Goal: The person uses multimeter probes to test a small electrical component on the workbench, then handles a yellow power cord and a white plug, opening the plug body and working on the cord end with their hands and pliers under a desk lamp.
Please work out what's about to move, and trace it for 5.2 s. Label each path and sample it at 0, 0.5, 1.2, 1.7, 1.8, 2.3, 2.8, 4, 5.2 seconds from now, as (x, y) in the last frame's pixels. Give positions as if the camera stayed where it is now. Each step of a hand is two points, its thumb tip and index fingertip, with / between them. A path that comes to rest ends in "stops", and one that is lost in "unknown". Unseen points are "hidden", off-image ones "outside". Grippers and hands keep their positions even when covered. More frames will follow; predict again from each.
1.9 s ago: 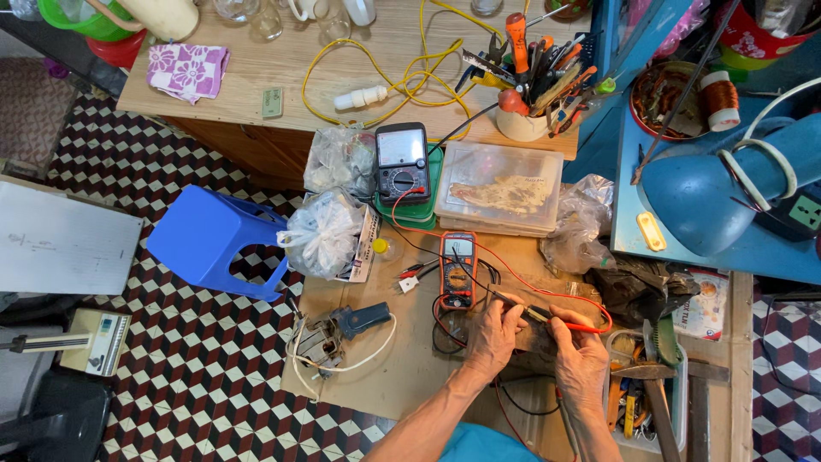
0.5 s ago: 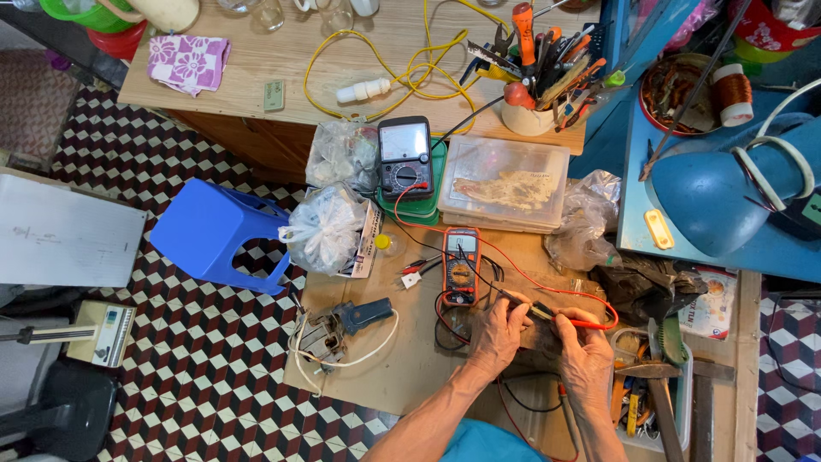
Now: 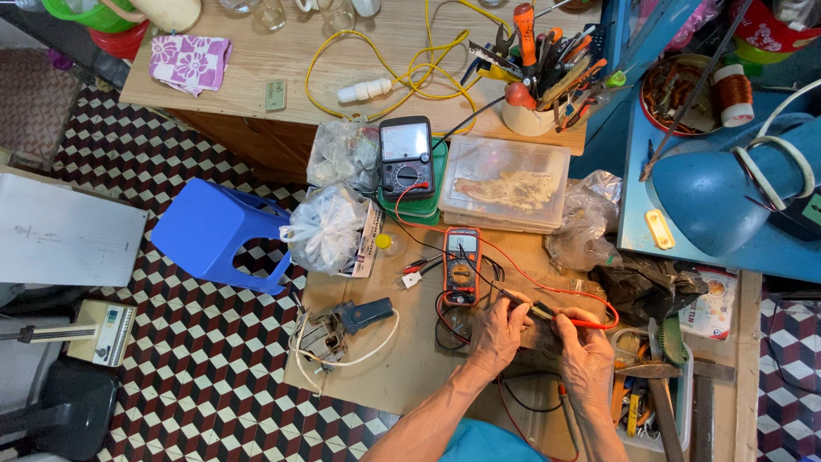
black multimeter probe: (518, 302) (518, 301) (518, 301) (518, 302) (518, 301) (496, 296) (484, 298) (448, 322) (418, 335)
red multimeter probe: (584, 323) (583, 323) (583, 323) (584, 323) (584, 323) (596, 328) (593, 331) (483, 354) (488, 364)
small brass and black switch component: (541, 311) (541, 311) (541, 311) (541, 311) (541, 311) (541, 311) (541, 311) (541, 311) (586, 273)
left hand: (525, 303)/(525, 302) (526, 303)/(526, 301) (526, 303)/(527, 301) (527, 302)/(527, 301) (527, 302)/(526, 300) (511, 299)/(514, 295) (494, 299)/(499, 294) (444, 309)/(460, 318) (583, 283)/(579, 261)
right hand: (561, 314)/(559, 310) (561, 313)/(559, 307) (561, 313)/(560, 308) (562, 314)/(559, 310) (561, 313)/(559, 309) (582, 319)/(576, 312) (584, 323)/(577, 315) (485, 378)/(484, 371) (589, 349)/(577, 339)

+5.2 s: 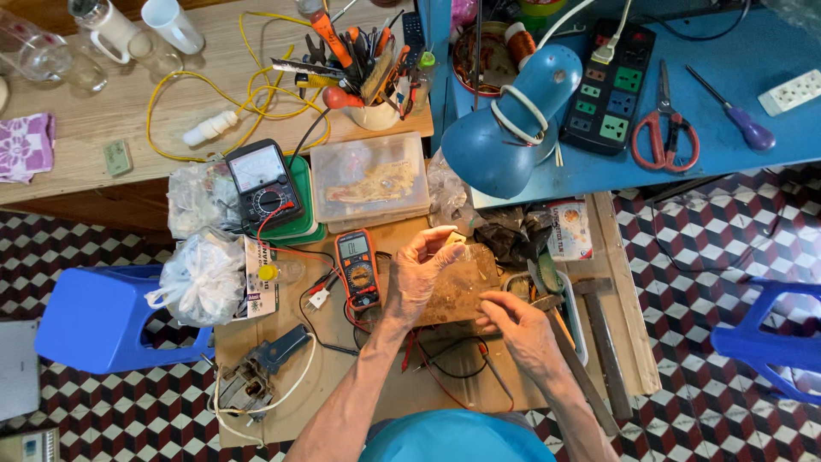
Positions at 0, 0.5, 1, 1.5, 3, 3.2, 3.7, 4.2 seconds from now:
small brass and black switch component: (454, 240) (470, 228) (471, 234) (473, 240) (473, 248) (471, 241) (470, 242) (480, 231)
left hand: (458, 249)/(454, 230) (471, 237)/(466, 225) (472, 242)/(470, 235) (471, 252)/(466, 233) (471, 257)/(473, 238) (467, 253)/(470, 235) (471, 255)/(468, 231) (476, 247)/(469, 227)
right hand: (488, 305)/(480, 299) (494, 266)/(481, 266) (506, 227)/(490, 223) (489, 240)/(478, 232) (484, 244)/(477, 243) (489, 245)/(477, 240) (486, 243)/(475, 237) (505, 229)/(485, 229)

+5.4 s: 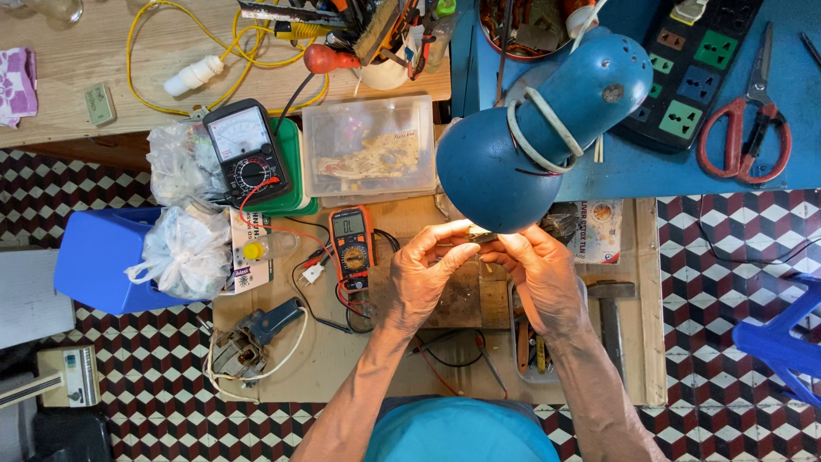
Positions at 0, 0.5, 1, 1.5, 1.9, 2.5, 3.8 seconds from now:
small brass and black switch component: (482, 236) (489, 243) (488, 243) (486, 244) (487, 249) (472, 248) (474, 261)
left hand: (470, 252)/(466, 224) (490, 257)/(484, 229) (489, 259)/(485, 230) (487, 261)/(484, 230) (488, 265)/(485, 233) (470, 270)/(467, 235) (465, 276)/(464, 247)
right hand: (509, 232)/(490, 220) (511, 234)/(490, 223) (509, 236)/(487, 229) (506, 238)/(485, 232) (506, 239)/(486, 232) (494, 255)/(487, 241) (496, 272)/(491, 251)

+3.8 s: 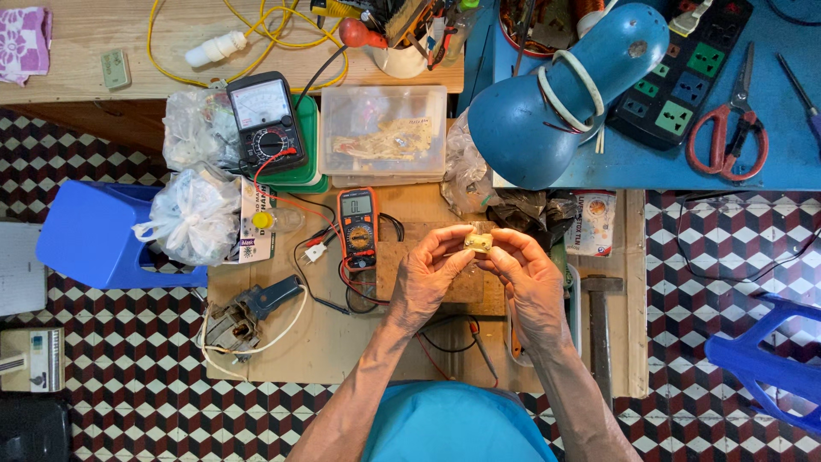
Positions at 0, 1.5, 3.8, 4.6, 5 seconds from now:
yellow power cord with plug and bulb: (259, 28) (259, 28) outside (64, 78) (352, 251)
left hand: (469, 255)/(469, 228) (478, 262)/(472, 237) outside (89, 108)/(160, 107) (383, 384)/(397, 374)
right hand: (499, 252)/(494, 233) (505, 251)/(494, 247) (439, 266)/(447, 253) (375, 213)/(349, 211) (375, 243)/(359, 234)

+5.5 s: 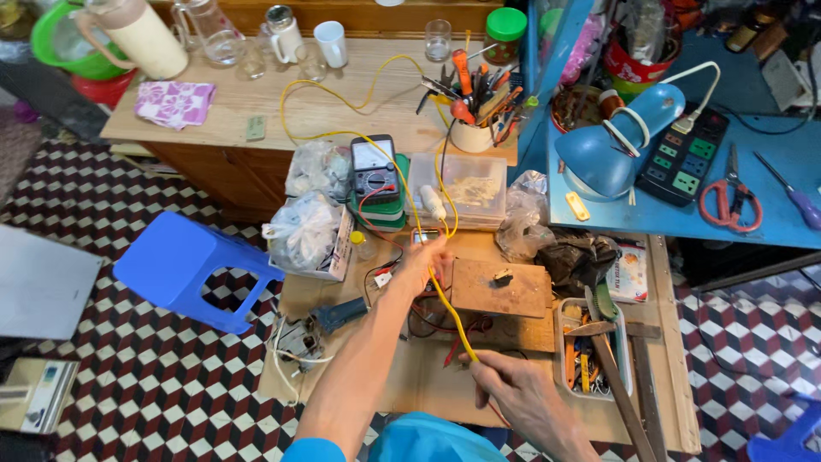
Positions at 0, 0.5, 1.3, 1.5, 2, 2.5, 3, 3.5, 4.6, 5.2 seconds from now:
yellow power cord with plug and bulb: (439, 285) (447, 257) (401, 223) (388, 234) (421, 264) (431, 252) (421, 252) (434, 240) (443, 227) (439, 217)
cream oblong plastic casing: (577, 207) (577, 207) (577, 207) (577, 207) (577, 207) (577, 207) (577, 207) (576, 210) (489, 276) (444, 303)
left hand: (451, 224)/(452, 225) (421, 137)/(419, 147) (496, 318)/(504, 301) (463, 306)/(462, 302) (493, 336)/(492, 334) (430, 332)/(446, 324) (465, 314)/(471, 310) (465, 308)/(471, 307) (479, 298)/(479, 293) (412, 310)/(424, 306)
right hand: (479, 368)/(471, 372) outside/(543, 458) (516, 324)/(496, 323) (545, 296)/(526, 314) (544, 296)/(521, 315) (506, 275)/(515, 266) (517, 288)/(527, 274) (566, 209)/(579, 198) (501, 280)/(484, 265) (438, 319)/(442, 283)

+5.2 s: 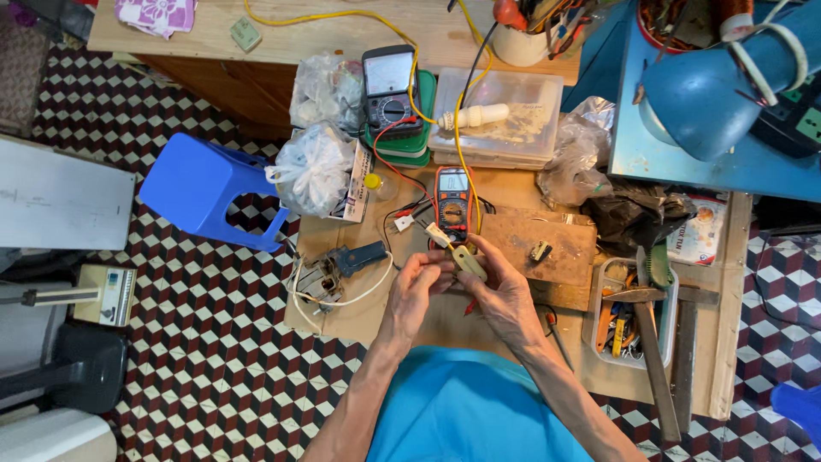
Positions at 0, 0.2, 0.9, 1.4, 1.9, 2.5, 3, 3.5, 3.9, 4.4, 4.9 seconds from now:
yellow power cord with plug and bulb: (467, 173) (466, 175) (462, 164) (461, 158) (460, 156) (459, 155) (460, 155) (460, 158) (461, 159) (450, 176) (451, 166)
cream oblong plastic casing: (468, 263) (468, 268) (517, 263) (519, 262) (517, 264) (516, 265) (518, 267) (522, 267) (565, 252) (557, 252) (557, 252)
left hand: (434, 265)/(447, 259) (446, 258)/(461, 256) (499, 246)/(504, 248) (501, 244)/(505, 248) (499, 248)/(503, 250) (506, 254)/(512, 251) (498, 247)/(512, 248) (492, 243)/(505, 242) (486, 255)/(492, 231) (495, 266)/(499, 246) (499, 284)/(505, 270)
right hand: (461, 276)/(468, 235) (462, 281)/(469, 238) (545, 271)/(524, 259) (530, 276)/(524, 260) (523, 276)/(519, 260) (524, 279)/(520, 263) (528, 280)/(522, 264) (532, 281)/(527, 264) (566, 254)/(569, 244) (584, 265)/(572, 258) (561, 261)/(553, 263)

